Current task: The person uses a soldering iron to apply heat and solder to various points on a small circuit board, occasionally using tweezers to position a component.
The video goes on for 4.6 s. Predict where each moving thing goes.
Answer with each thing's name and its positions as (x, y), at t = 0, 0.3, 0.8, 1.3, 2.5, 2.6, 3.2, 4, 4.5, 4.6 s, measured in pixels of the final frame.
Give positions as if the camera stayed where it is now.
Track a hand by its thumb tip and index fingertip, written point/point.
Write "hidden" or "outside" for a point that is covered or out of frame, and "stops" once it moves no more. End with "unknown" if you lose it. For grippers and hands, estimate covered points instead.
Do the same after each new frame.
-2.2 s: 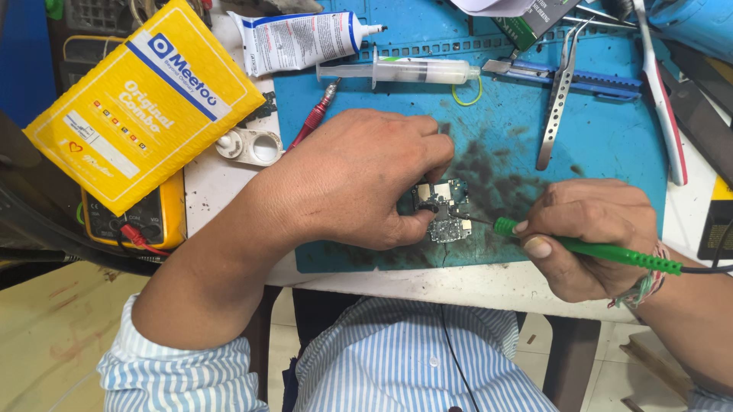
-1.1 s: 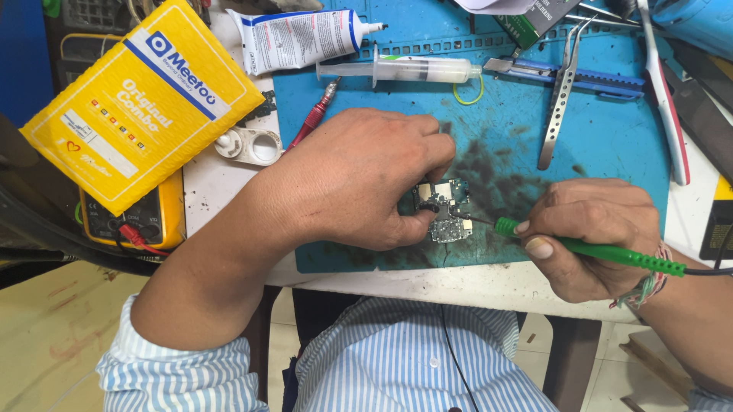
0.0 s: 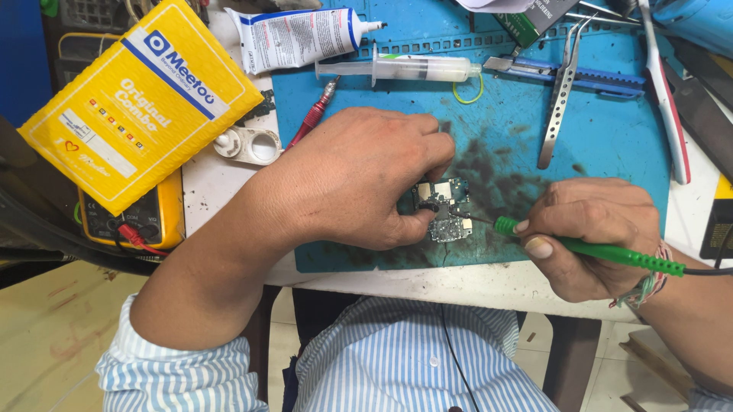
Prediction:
green soldering iron: (581, 245) (592, 245) (610, 241) (597, 243) (588, 245) stops
left hand: (421, 221)/(423, 175) (421, 222)/(426, 172) (408, 234)/(443, 179) (425, 232)/(432, 167) (424, 220)/(433, 165) stops
right hand: (528, 226)/(538, 223) (542, 222)/(550, 220) (565, 216)/(567, 221) (549, 224)/(551, 219) (541, 218)/(549, 220) stops

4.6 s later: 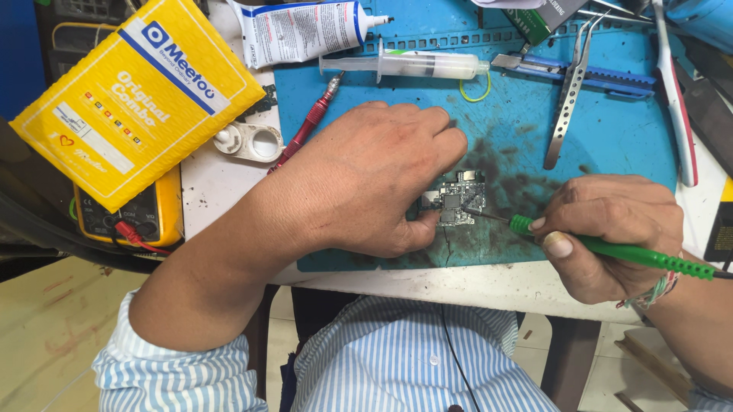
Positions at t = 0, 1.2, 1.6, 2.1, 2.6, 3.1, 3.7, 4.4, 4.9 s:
left hand: (426, 217)/(436, 161) (429, 217)/(438, 161) (430, 218)/(439, 160) (428, 217)/(439, 161) (428, 218)/(439, 162) (429, 217)/(440, 160) (430, 218)/(440, 160) (430, 219)/(438, 161) (431, 232)/(447, 181)

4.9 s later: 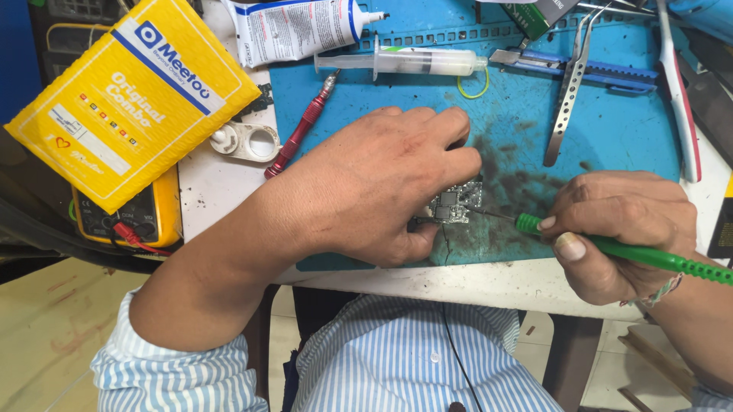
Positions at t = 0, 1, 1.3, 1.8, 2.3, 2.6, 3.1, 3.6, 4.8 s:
green soldering iron: (610, 246) (599, 245) stops

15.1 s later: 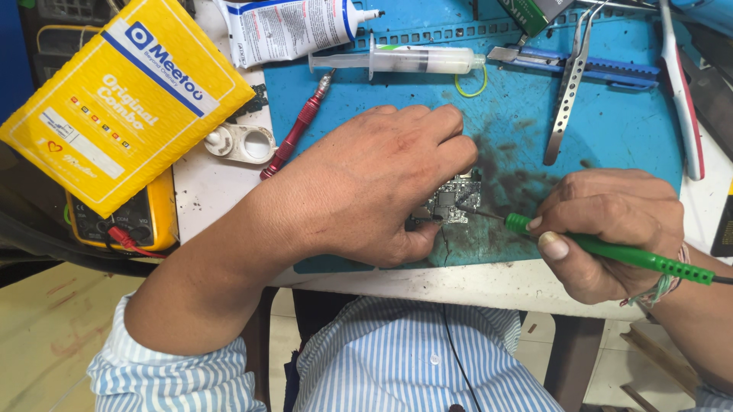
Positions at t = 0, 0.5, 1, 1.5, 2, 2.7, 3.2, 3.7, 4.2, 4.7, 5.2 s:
green soldering iron: (592, 244) (593, 242) (591, 244) (590, 244) (623, 246) (683, 205) (630, 101) (682, 128) (680, 132) (666, 131) (690, 122)
clear flux syringe: (404, 59) (404, 59) (404, 59) (404, 59) (404, 59) (404, 59) (441, 59) (449, 54) (452, 64) (451, 70) (443, 61)
perforated metal tweezers: (569, 86) (569, 86) (569, 86) (569, 86) (569, 86) (569, 86) (579, 65) (594, 112) (588, 112) (581, 112) (590, 102)
left hand: (427, 228)/(449, 169) (426, 228)/(450, 169) (426, 228)/(447, 170) (425, 230)/(448, 169) (422, 228)/(447, 174) (430, 103)/(446, 31) (425, 76)/(446, 53) (425, 72)/(444, 49) (430, 79)/(448, 58) (431, 85)/(447, 63) (429, 82)/(443, 48)
right hand: (544, 219)/(554, 221) (543, 218)/(555, 219) (540, 220)/(551, 222) (542, 221)/(552, 223) (576, 220)/(580, 220) (637, 176)/(637, 162) (574, 115)/(616, 89) (597, 131)/(657, 120) (595, 131)/(653, 120) (588, 129)/(642, 123) (603, 122)/(657, 118)

